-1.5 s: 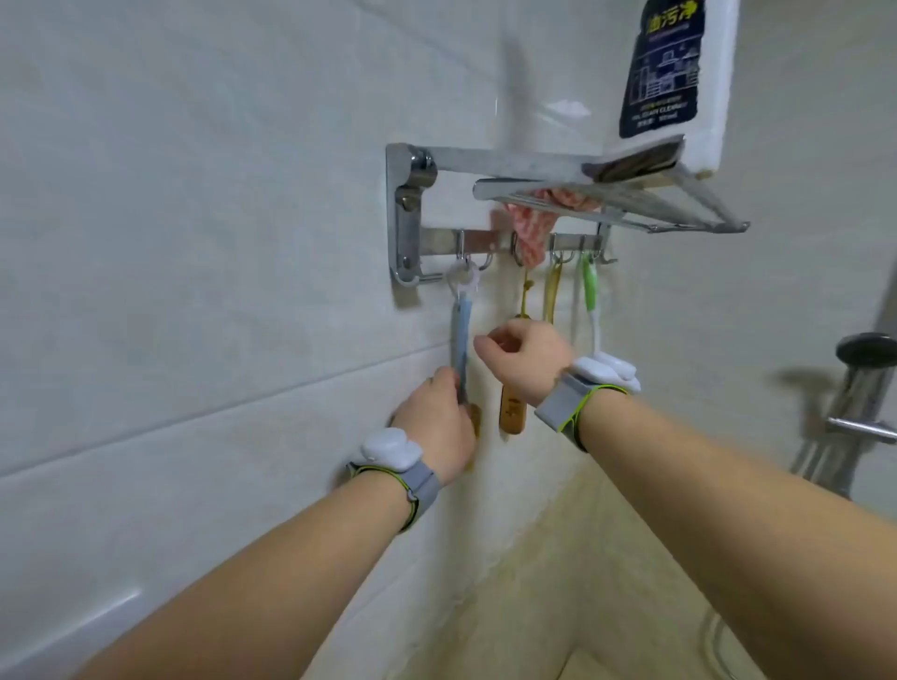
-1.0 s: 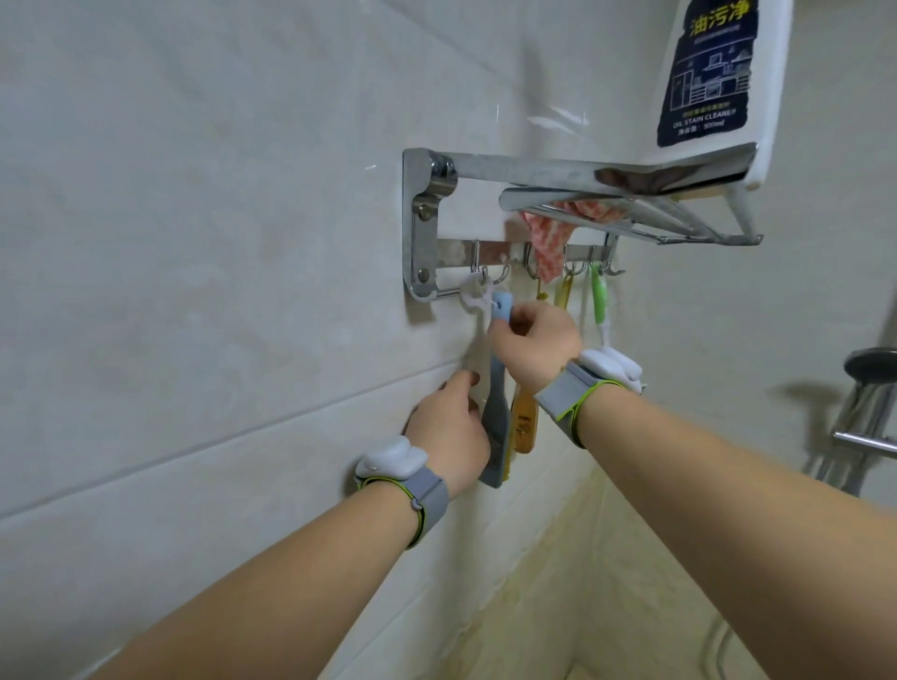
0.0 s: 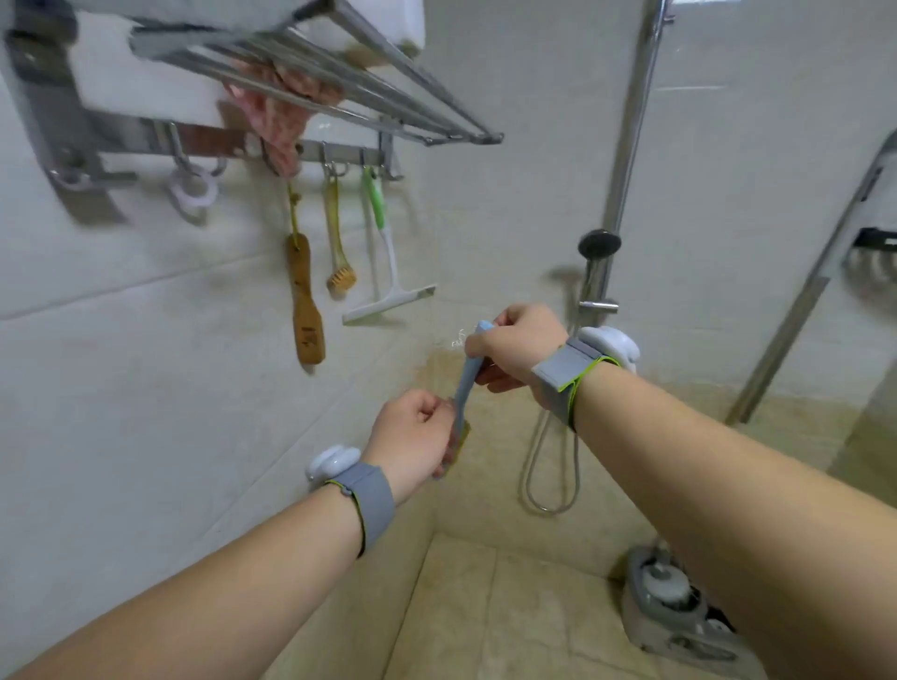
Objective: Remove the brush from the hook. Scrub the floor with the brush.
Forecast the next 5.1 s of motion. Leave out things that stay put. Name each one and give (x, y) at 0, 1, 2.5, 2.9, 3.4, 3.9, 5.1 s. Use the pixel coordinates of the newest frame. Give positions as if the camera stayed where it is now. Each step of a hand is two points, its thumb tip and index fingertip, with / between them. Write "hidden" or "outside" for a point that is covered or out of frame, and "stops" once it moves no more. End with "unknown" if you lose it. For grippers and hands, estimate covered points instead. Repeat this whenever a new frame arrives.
light blue scrub brush: (462, 397) outside outside outside outside outside outside
left hand: (447, 399)/(456, 421) outside outside outside outside outside outside
right hand: (470, 350)/(491, 338) outside outside outside outside outside outside

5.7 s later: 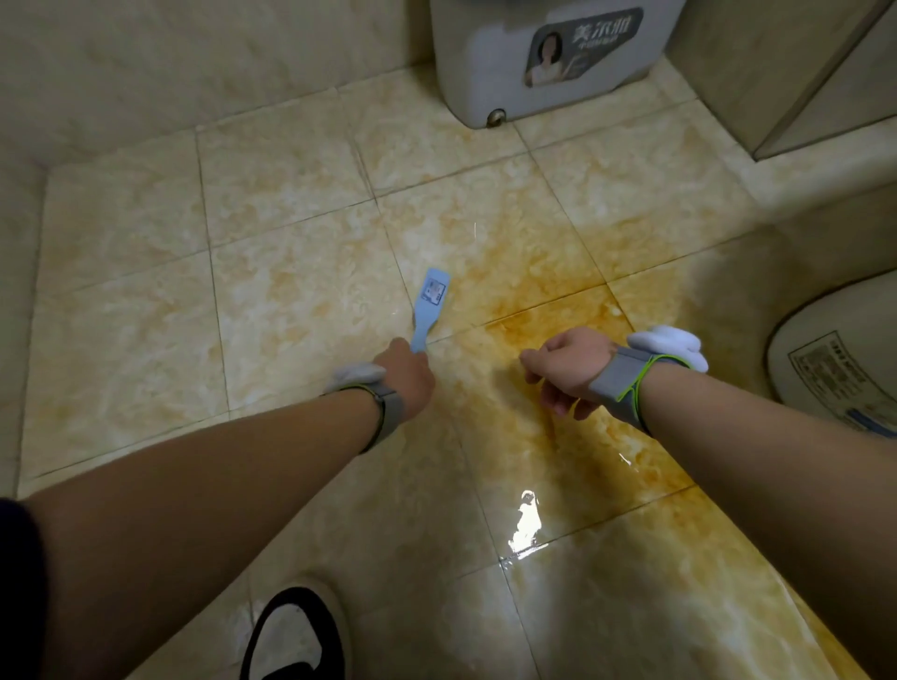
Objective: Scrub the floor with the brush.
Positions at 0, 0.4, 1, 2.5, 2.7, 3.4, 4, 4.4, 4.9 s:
light blue scrub brush: (422, 325) (464, 356) (486, 402) (433, 323) (507, 383) (475, 316) (538, 388) (529, 383) (518, 368)
left hand: (421, 346)/(404, 357) (452, 382)/(441, 395) (468, 409)/(451, 426) (423, 339)/(417, 360) (480, 375)/(470, 403) (462, 337)/(459, 356) (514, 379)/(502, 400) (504, 380)/(490, 401) (493, 358)/(480, 386)
right hand: (524, 356)/(527, 382) (527, 348)/(526, 372) (531, 346)/(530, 370) (524, 344)/(527, 370) (525, 345)/(527, 369) (552, 340)/(551, 363) (551, 339)/(549, 364) (553, 340)/(550, 365) (541, 344)/(542, 368)

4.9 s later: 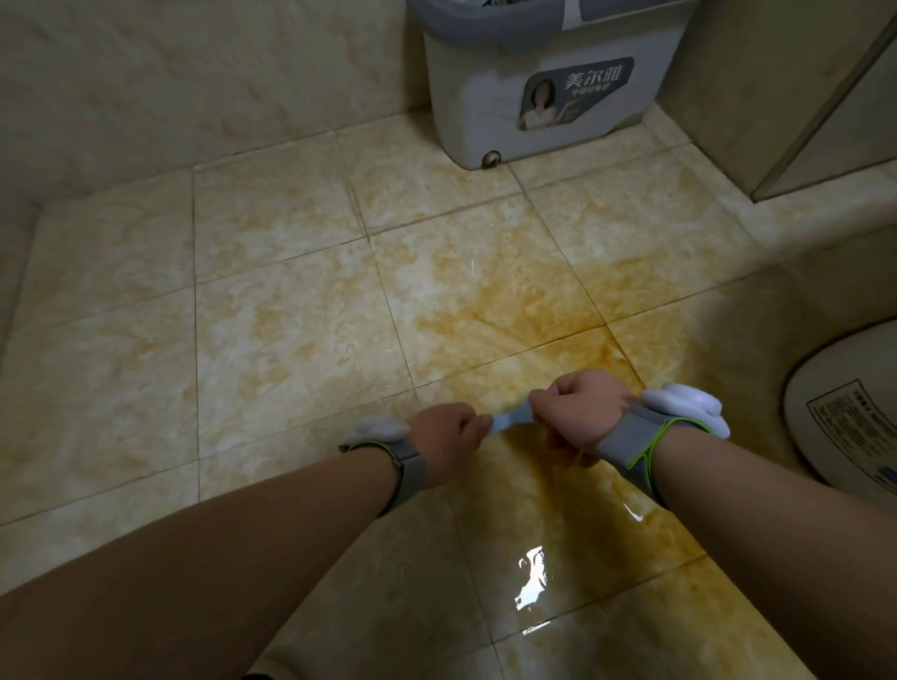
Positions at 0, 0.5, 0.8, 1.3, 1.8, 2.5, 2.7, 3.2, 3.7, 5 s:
light blue scrub brush: (512, 418) (462, 402) (495, 497) (445, 443) (482, 532) (431, 399) (506, 454) (464, 340) (529, 408) (535, 389)
left hand: (484, 406)/(470, 437) (438, 425)/(432, 451) (469, 487)/(455, 508) (424, 465)/(415, 481) (445, 535)/(433, 552) (420, 437)/(420, 444) (474, 454)/(466, 478) (452, 366)/(449, 389) (507, 422)/(495, 440) (505, 400)/(499, 426)
right hand: (536, 393)/(537, 419) (534, 401)/(536, 427) (512, 420)/(522, 449) (516, 442)/(532, 468) (508, 458)/(530, 485) (519, 437)/(539, 465) (539, 430)/(553, 456) (548, 383)/(560, 418) (579, 383)/(594, 416) (551, 396)/(562, 427)

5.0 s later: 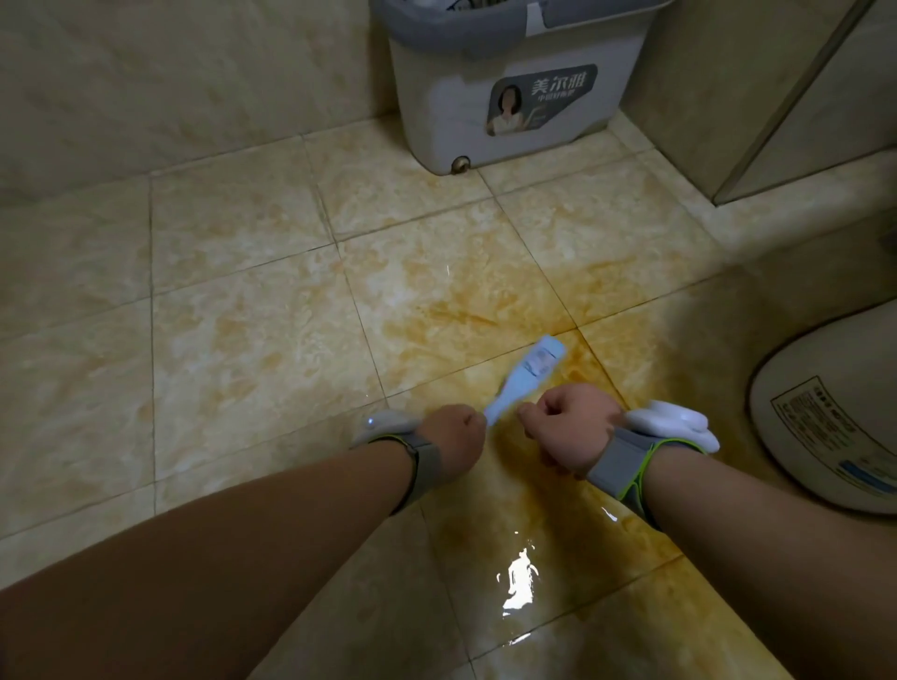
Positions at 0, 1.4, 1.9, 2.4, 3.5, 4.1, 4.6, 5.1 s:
light blue scrub brush: (507, 395) (508, 428) (541, 397) (587, 383) (580, 396) (556, 415) (524, 414) (441, 424)
left hand: (477, 409)/(472, 435) (488, 407)/(479, 440) (506, 390)/(498, 422) (554, 383)/(544, 410) (551, 391)/(535, 414) (528, 406)/(513, 433) (495, 418)/(483, 441) (434, 449)/(425, 468)
right hand: (522, 403)/(535, 434) (521, 391)/(535, 426) (553, 393)/(567, 427) (619, 409)/(628, 435) (600, 407)/(608, 440) (580, 395)/(591, 426) (564, 405)/(578, 439) (536, 414)/(552, 444)

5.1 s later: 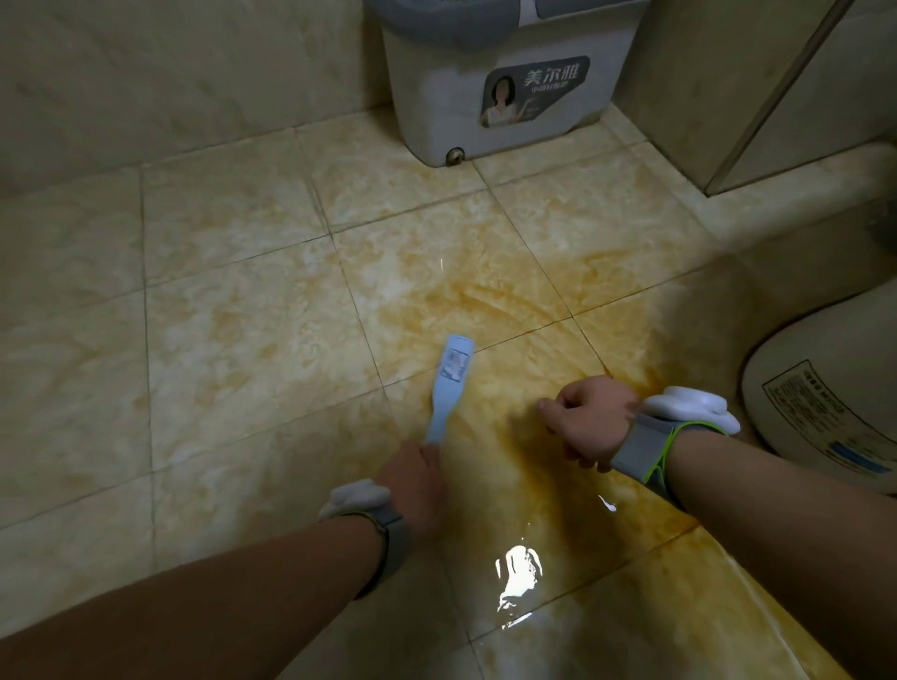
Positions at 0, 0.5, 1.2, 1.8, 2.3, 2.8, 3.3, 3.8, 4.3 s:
light blue scrub brush: (442, 411) (458, 497) (492, 485) (518, 465) (449, 402) (540, 500) (552, 421) (604, 409) (691, 408)
left hand: (435, 435)/(425, 455) (424, 517)/(422, 540) (457, 499)/(453, 522) (486, 478)/(481, 505) (443, 423)/(445, 455) (516, 494)/(505, 523) (545, 470)/(559, 499) (547, 492)/(555, 503) (591, 461)/(592, 481)
right hand: (536, 398)/(553, 428) (502, 421)/(521, 449) (525, 455)/(550, 480) (548, 458)/(574, 487) (553, 447)/(581, 472) (556, 468)/(588, 485) (537, 428)/(549, 449) (604, 444)/(598, 466) (685, 446)/(673, 459)

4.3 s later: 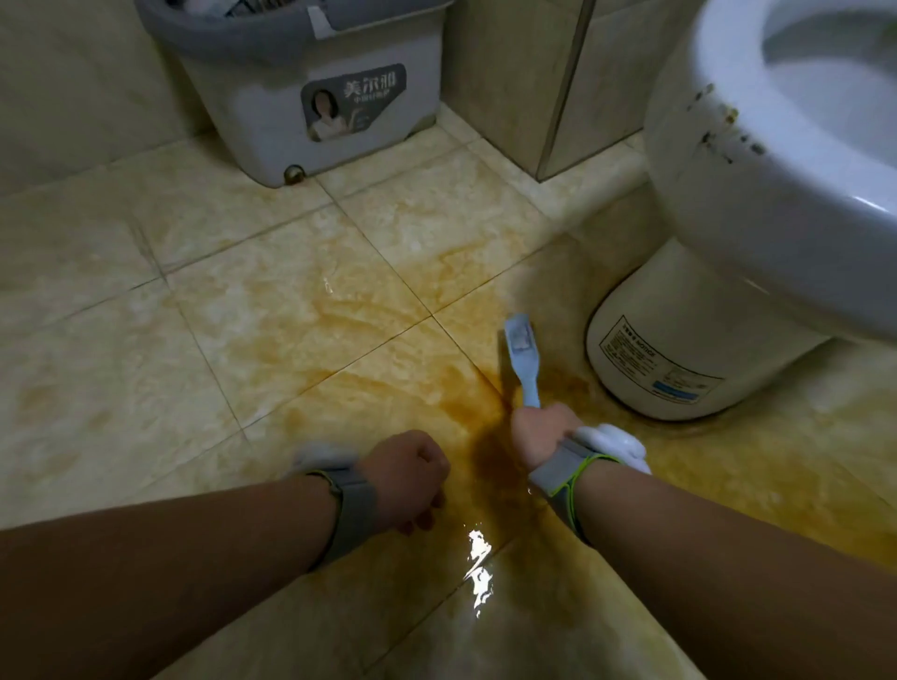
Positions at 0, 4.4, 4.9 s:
light blue scrub brush: (528, 381) (440, 414) (440, 441)
left hand: (440, 456)/(447, 475) (395, 453)/(399, 455) (392, 454)/(395, 461)
right hand: (526, 418)/(525, 432) (449, 440)/(448, 475) (456, 461)/(457, 500)

